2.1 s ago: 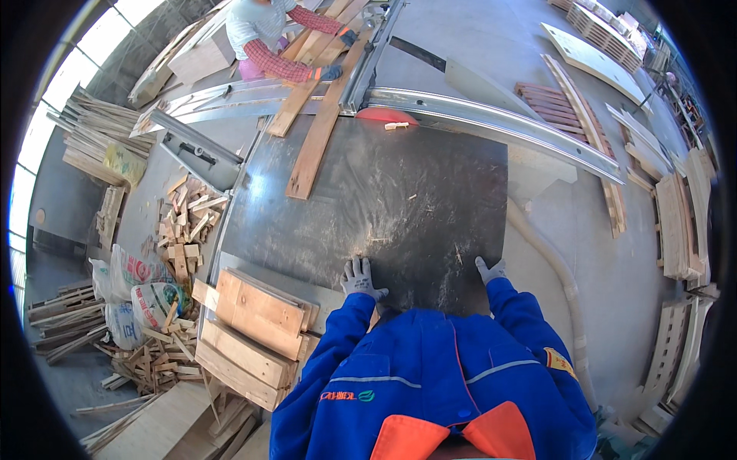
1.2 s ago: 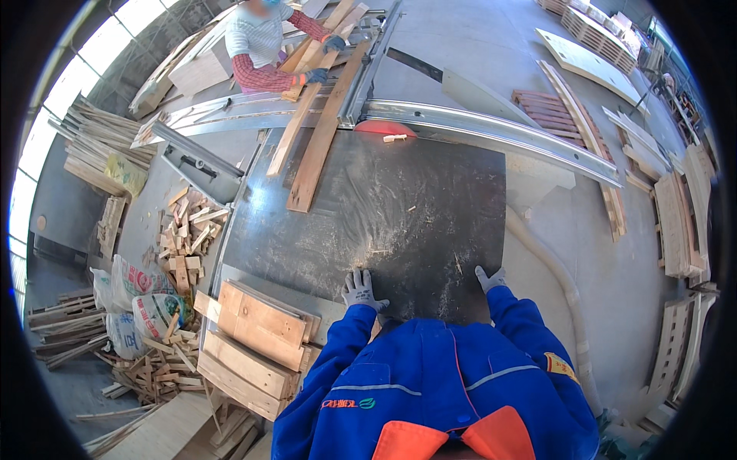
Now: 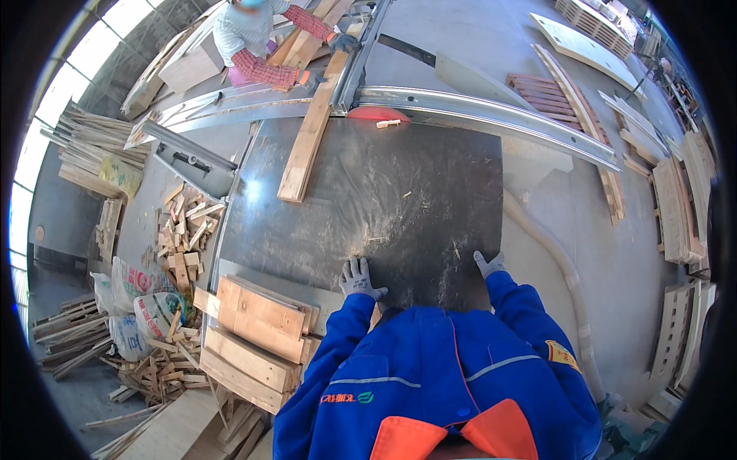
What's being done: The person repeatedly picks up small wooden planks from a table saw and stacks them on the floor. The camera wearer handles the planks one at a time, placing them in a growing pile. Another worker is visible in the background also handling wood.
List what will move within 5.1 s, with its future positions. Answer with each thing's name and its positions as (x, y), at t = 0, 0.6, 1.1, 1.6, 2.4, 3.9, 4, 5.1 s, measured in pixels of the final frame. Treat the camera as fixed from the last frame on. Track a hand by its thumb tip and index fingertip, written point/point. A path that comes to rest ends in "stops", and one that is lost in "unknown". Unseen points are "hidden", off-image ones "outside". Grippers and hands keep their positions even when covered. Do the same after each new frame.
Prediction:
bundle of short wooden planks: (301, 161) (301, 161) (329, 156) (349, 157) (380, 226) (252, 338) (252, 337) (246, 330)
right hand: (475, 253)/(501, 251) (480, 251)/(502, 252) (483, 257)/(503, 260) (482, 261)/(501, 262) (481, 252)/(500, 256) (488, 243)/(506, 247) (488, 243)/(506, 247) (482, 250)/(503, 249)

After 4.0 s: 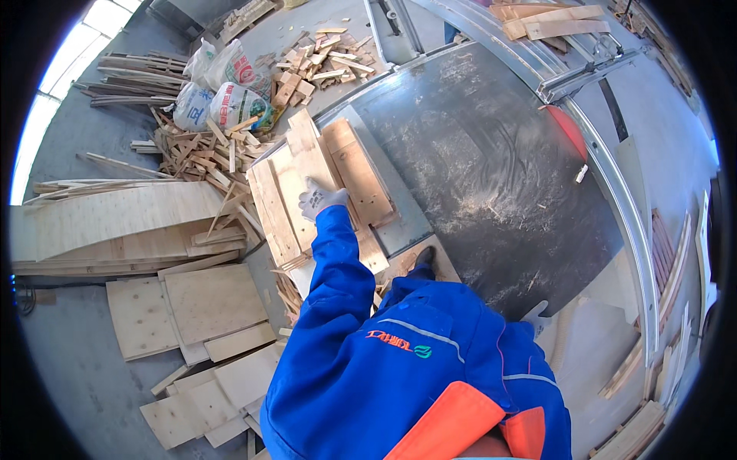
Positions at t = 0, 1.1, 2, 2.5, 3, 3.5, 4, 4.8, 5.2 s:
left hand: (344, 193)/(307, 183) (458, 237)/(452, 192) stops

